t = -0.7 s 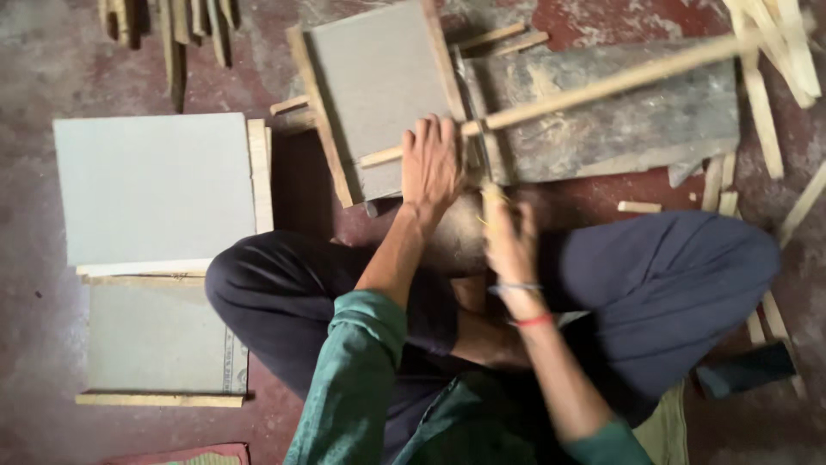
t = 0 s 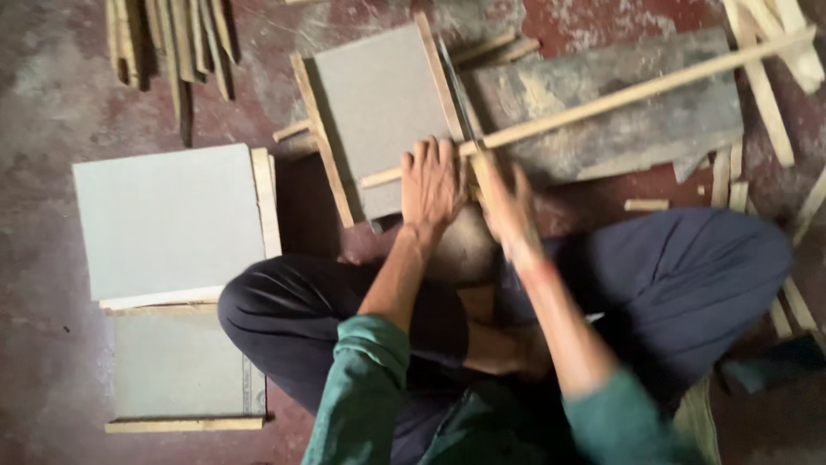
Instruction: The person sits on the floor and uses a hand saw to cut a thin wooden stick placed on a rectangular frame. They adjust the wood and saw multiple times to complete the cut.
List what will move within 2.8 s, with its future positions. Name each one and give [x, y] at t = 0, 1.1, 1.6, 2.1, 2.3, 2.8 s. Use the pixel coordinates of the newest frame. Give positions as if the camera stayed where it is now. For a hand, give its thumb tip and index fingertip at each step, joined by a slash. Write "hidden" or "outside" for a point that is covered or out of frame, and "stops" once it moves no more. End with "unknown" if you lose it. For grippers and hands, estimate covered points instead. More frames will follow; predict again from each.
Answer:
hand saw with yellow handle: [471, 129] [470, 122] [483, 161] [468, 116] [477, 134] [478, 137]
left hand: [463, 158]/[446, 154] [466, 162]/[450, 155] [461, 152]/[446, 144] [466, 156]/[448, 154] [465, 155]/[448, 149] [468, 157]/[449, 138]
right hand: [491, 177]/[510, 171] [494, 183]/[500, 180] [494, 194]/[503, 193] [488, 172]/[507, 167] [489, 179]/[502, 174] [496, 192]/[501, 173]

